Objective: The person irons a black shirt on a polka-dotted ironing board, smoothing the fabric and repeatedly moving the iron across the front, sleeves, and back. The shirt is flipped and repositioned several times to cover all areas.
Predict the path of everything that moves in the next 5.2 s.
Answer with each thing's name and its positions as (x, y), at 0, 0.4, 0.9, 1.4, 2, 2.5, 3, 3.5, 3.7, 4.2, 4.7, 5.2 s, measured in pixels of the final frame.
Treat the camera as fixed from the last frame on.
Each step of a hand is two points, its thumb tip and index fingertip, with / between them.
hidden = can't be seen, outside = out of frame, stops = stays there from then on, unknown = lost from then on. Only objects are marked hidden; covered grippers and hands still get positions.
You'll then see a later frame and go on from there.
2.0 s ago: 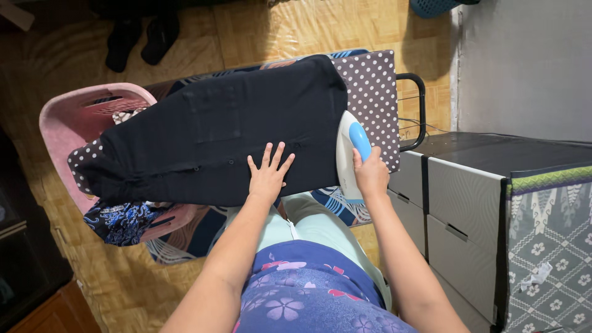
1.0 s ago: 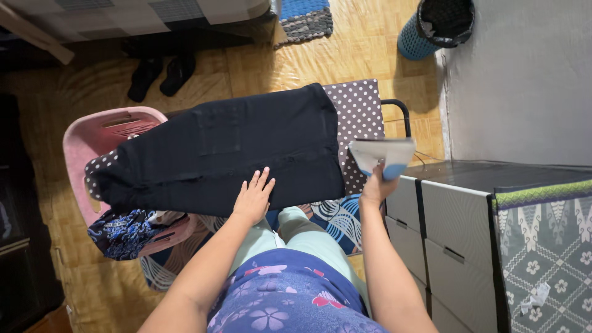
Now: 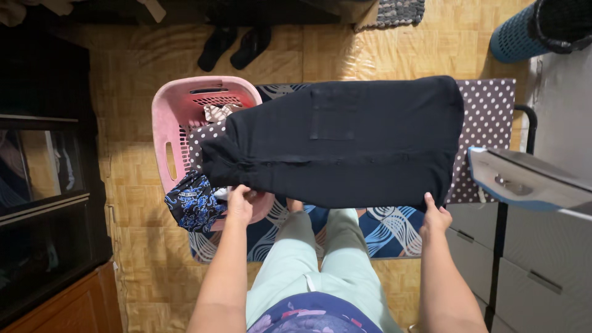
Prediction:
black button-up shirt: (338, 145) (320, 151) (295, 313) hidden outside (347, 215) (344, 141) (350, 137) (349, 140) (359, 137) (344, 134) (336, 127)
left hand: (249, 185)/(247, 180) (240, 194)/(237, 202) (136, 258)/(141, 234) outside outside (210, 178)/(214, 170) (241, 90)/(227, 91) (285, 156)/(273, 149) (282, 151)/(276, 150) (267, 59)/(265, 54) (254, 194)/(241, 188) (258, 196)/(244, 192)
right hand: (426, 191)/(441, 203) (429, 198)/(425, 195) (547, 231)/(516, 212) outside outside (487, 155)/(474, 148) (456, 85)/(449, 81) (410, 121)/(407, 118) (382, 140)/(383, 134) (394, 149)/(397, 135) (437, 201)/(452, 199) (412, 206)/(418, 202)

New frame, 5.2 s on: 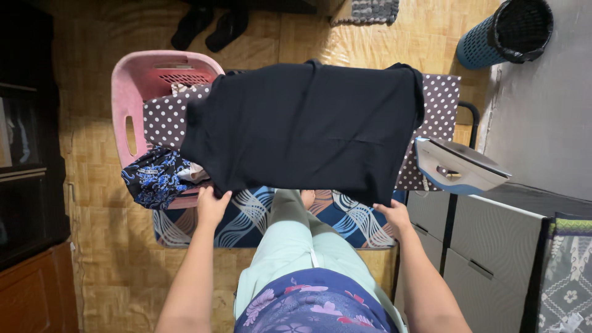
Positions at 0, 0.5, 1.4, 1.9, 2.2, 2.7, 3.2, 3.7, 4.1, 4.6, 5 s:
black button-up shirt: (305, 130) (294, 153) (277, 12) (271, 131) (269, 135) (268, 141) (253, 99) (280, 62) (266, 132) (268, 129) (269, 127)
left hand: (229, 192)/(216, 188) (214, 227)/(209, 225) outside (182, 176)/(184, 177) (211, 224)/(207, 216) (202, 226)/(192, 215) (129, 110)/(106, 96) (112, 111)/(107, 92) (177, 204)/(168, 185) (179, 210)/(172, 206) (220, 155)/(218, 150)
right hand: (375, 206)/(381, 202) (370, 224)/(368, 226) (527, 23)/outside (385, 160)/(381, 161) (358, 197)/(363, 197) (369, 175)/(374, 186) (394, 86)/(399, 95) (449, 86)/(446, 103) (376, 169)/(378, 174) (371, 179)/(375, 179) (361, 186)/(369, 184)

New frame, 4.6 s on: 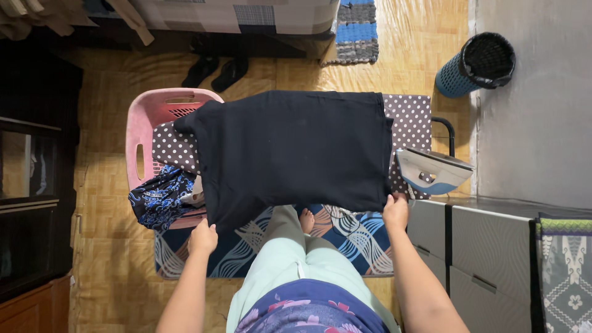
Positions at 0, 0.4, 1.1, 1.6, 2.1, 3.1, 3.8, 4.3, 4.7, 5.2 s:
black button-up shirt: (291, 151) (301, 146) (326, 168) (341, 168) (344, 167) (319, 146) stops
white and blue iron: (433, 172) (433, 172) (433, 172) (433, 172) (433, 172) (467, 182) (339, 186) (385, 182) (401, 183) (372, 149)
left hand: (214, 225)/(208, 222) (252, 172)/(251, 168) (399, 134)/(400, 127) (397, 127)/(399, 115) (388, 125)/(395, 117) (301, 169)/(303, 154) (297, 173)/(287, 150) (298, 174)/(287, 151) (300, 173)/(290, 151) (323, 162)/(316, 140)
right hand: (390, 193)/(394, 193) (382, 199)/(389, 198) (371, 227)/(381, 222) (390, 234)/(392, 234) (403, 226)/(405, 227) (457, 193)/(461, 192) (327, 196)/(342, 198) (382, 190)/(398, 196) (399, 188)/(408, 194) (366, 158)/(382, 159)

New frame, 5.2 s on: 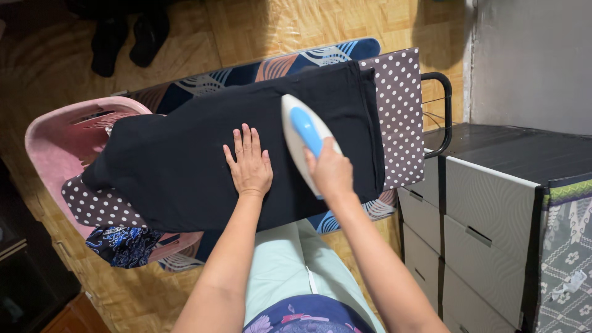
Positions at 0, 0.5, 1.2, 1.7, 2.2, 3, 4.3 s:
black button-up shirt: (242, 153) (242, 153) (242, 153) (242, 153) (277, 157) (256, 153) (280, 129)
white and blue iron: (310, 142) (348, 148) (378, 190) (300, 199) (248, 189) (194, 207) (191, 182)
left hand: (265, 154)/(252, 130) (267, 154)/(253, 130) (270, 148)/(257, 124) (178, 189)/(158, 187) (182, 160)/(177, 158) (175, 160)/(174, 159) (224, 195)/(223, 196)
right hand: (307, 150)/(326, 147) (350, 151)/(363, 156) (382, 191)/(391, 194) (304, 196)/(319, 199) (254, 188)/(270, 188) (205, 209)/(220, 202) (202, 184)/(214, 173)

